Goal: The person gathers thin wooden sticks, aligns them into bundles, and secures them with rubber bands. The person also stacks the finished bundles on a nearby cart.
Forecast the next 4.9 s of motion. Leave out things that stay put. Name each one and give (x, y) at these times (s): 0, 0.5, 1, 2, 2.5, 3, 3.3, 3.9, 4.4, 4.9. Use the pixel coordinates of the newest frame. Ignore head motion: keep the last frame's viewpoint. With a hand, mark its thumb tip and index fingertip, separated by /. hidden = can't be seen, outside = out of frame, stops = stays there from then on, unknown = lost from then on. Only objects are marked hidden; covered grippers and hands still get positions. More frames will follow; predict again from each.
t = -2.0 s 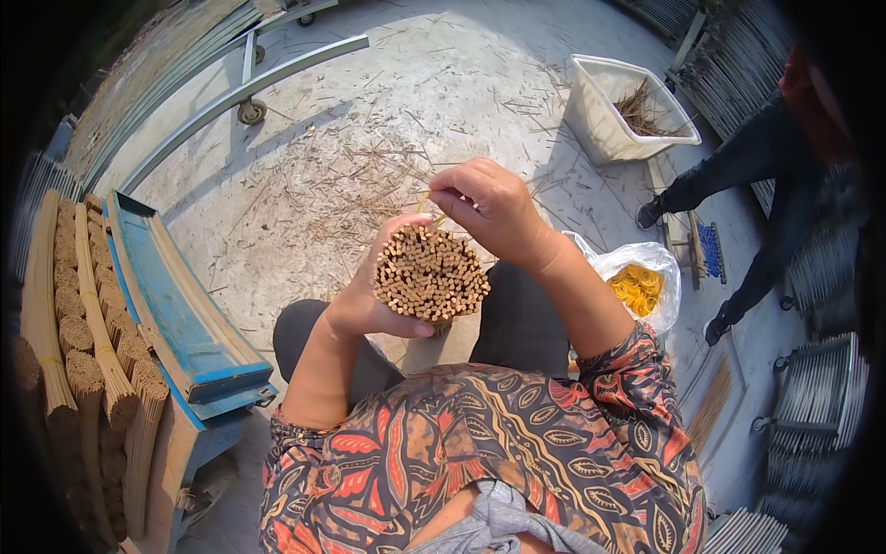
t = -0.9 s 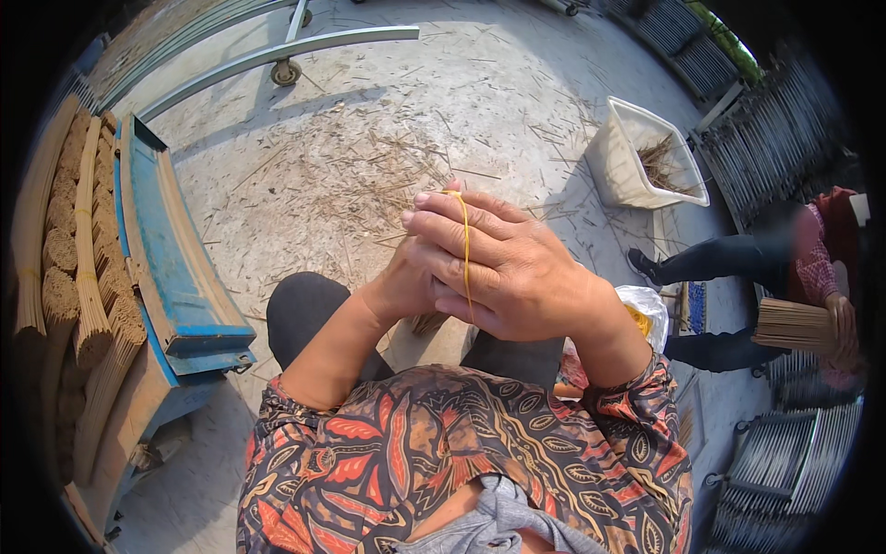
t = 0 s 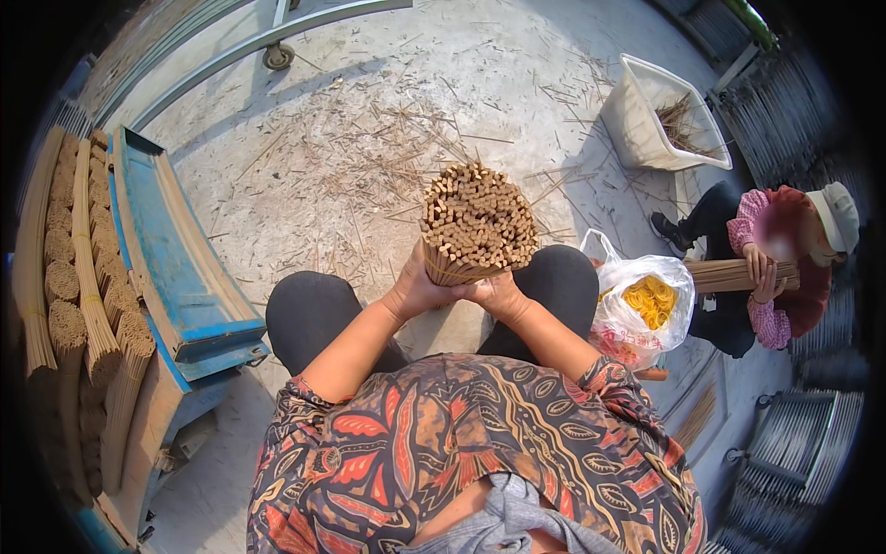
bundle of thin wooden sticks: (473, 235) (479, 228) (272, 83) (477, 151) (510, 265) (494, 298) (462, 313) (425, 334) (429, 343) (433, 350)
yellow rubber band: (451, 263) (453, 259) hidden (480, 312) hidden hidden hidden hidden hidden hidden
left hand: (472, 294)/(458, 235) (467, 283)/(458, 244) (344, 124)/(329, 67) (511, 260)/(465, 165) (497, 336)/(461, 238) (508, 368)/(445, 229) (478, 379)/(420, 237) (393, 313)/(411, 246) (366, 301)/(365, 250) (399, 294)/(412, 245)
right hand: (453, 294)/(463, 230) (441, 294)/(448, 240) (388, 232)/(406, 151) (504, 250)/(482, 180) (475, 344)/(477, 243) (500, 396)/(509, 224) (468, 399)/(482, 230) (653, 252)/(652, 245) (628, 310)/(631, 303) (651, 272)/(650, 269)

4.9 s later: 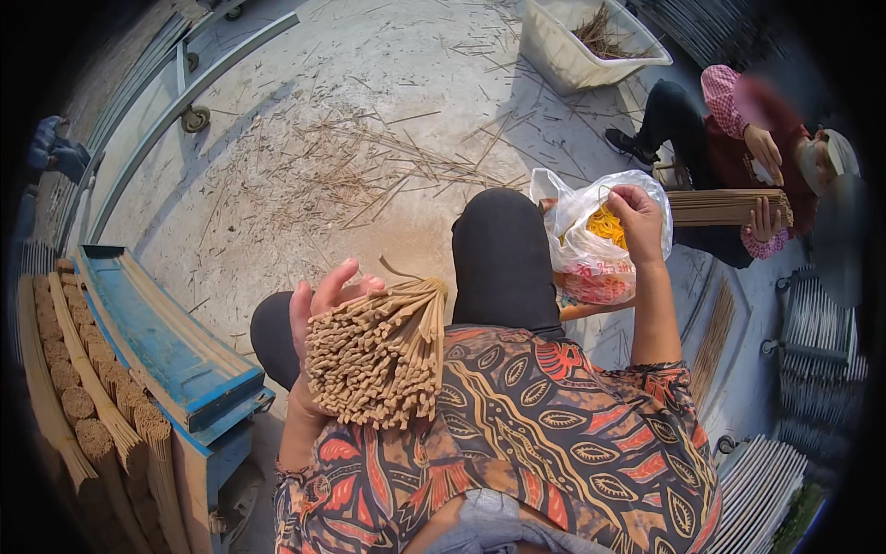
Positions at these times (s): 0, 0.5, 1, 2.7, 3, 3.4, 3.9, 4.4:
bundle of thin wooden sticks: (379, 355) (394, 361) (386, 356) (352, 278) (354, 280) (343, 281) (349, 272) (375, 292)
yellow rubber band: (606, 211) (356, 275) (403, 254) (393, 275) (405, 277) (394, 276) (409, 277) (438, 291)
yellow rubber band: hidden hidden hidden hidden hidden hidden (627, 228) (606, 191)
left hand: (324, 315)/(332, 262) (398, 372)/(349, 269) (401, 384)/(358, 295) (337, 281)/(323, 252) (366, 287)/(365, 270) (318, 333)/(310, 274) (382, 323)/(373, 272) (330, 326)/(331, 220)
right hand: (607, 196)/(605, 192) (363, 265)/(355, 254) (457, 237)/(459, 231) (575, 131)/(573, 112) (607, 224)/(606, 216) (603, 232)/(605, 231) (631, 224)/(633, 223) (607, 195)/(607, 194)

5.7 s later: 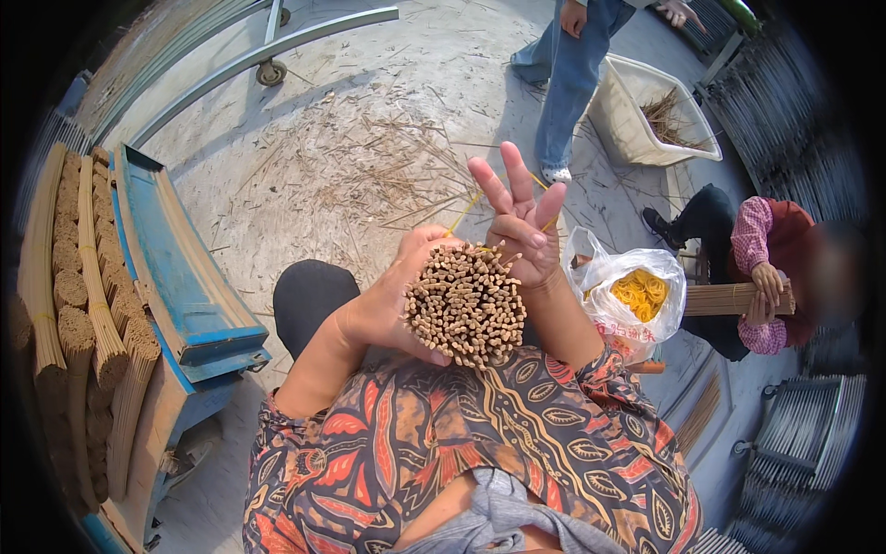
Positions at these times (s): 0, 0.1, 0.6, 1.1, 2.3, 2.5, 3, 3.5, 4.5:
bundle of thin wooden sticks: (464, 303) (465, 302) (458, 313) (466, 243) (442, 254) (449, 258) (448, 258) (430, 254) (438, 254)
yellow rubber band: (496, 208) (530, 231) (485, 288) hidden hidden hidden hidden hidden (461, 271)
left hand: (448, 365)/(465, 245) (448, 364)/(466, 248) (474, 340)/(487, 237) (464, 284)/(462, 227) (392, 238)/(423, 218) (398, 241)/(428, 222) (447, 271)/(440, 233) (423, 262)/(429, 245) (443, 270)/(439, 238)
right hand: (584, 193)/(501, 150) (620, 201)/(509, 156) (507, 375)/(428, 295) (450, 311)/(451, 291) (438, 312)/(475, 217) (444, 318)/(484, 216) (450, 318)/(489, 225) (439, 311)/(474, 247) (440, 305)/(478, 221)

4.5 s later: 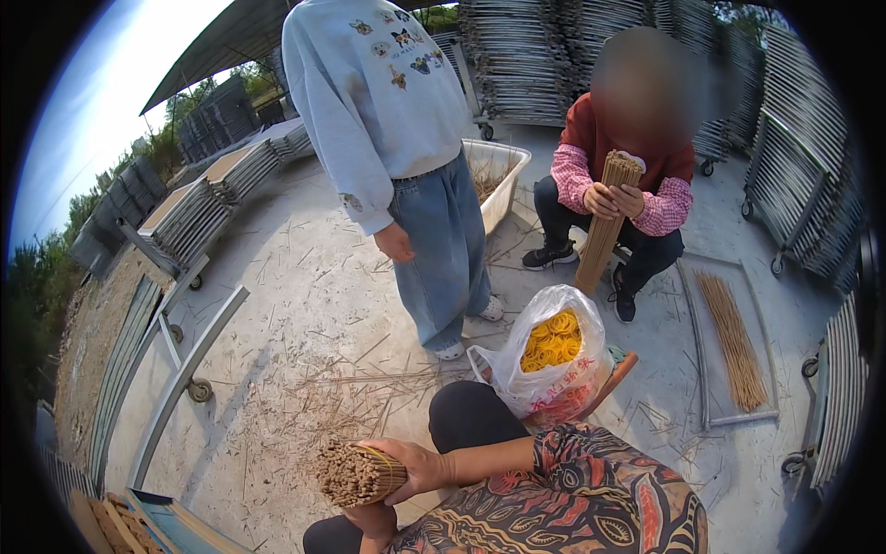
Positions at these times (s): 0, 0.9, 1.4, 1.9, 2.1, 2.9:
bundle of thin wooden sticks: (363, 474) (355, 465) (340, 475) (332, 491) (325, 490) (329, 479)
yellow rubber band: (386, 472) (396, 459) (358, 467) (337, 478) (323, 484) (338, 470)
left hand: (381, 477)/(359, 462) (352, 517)/(288, 457) (348, 501)/(275, 453) (341, 491)/(257, 465) (319, 493)/(257, 463) (339, 495)/(274, 447)
right hand: (388, 503)/(361, 440) (397, 489)/(365, 434) (378, 456)/(346, 445) (380, 521)/(347, 465) (376, 505)/(345, 464) (370, 496)/(335, 457)

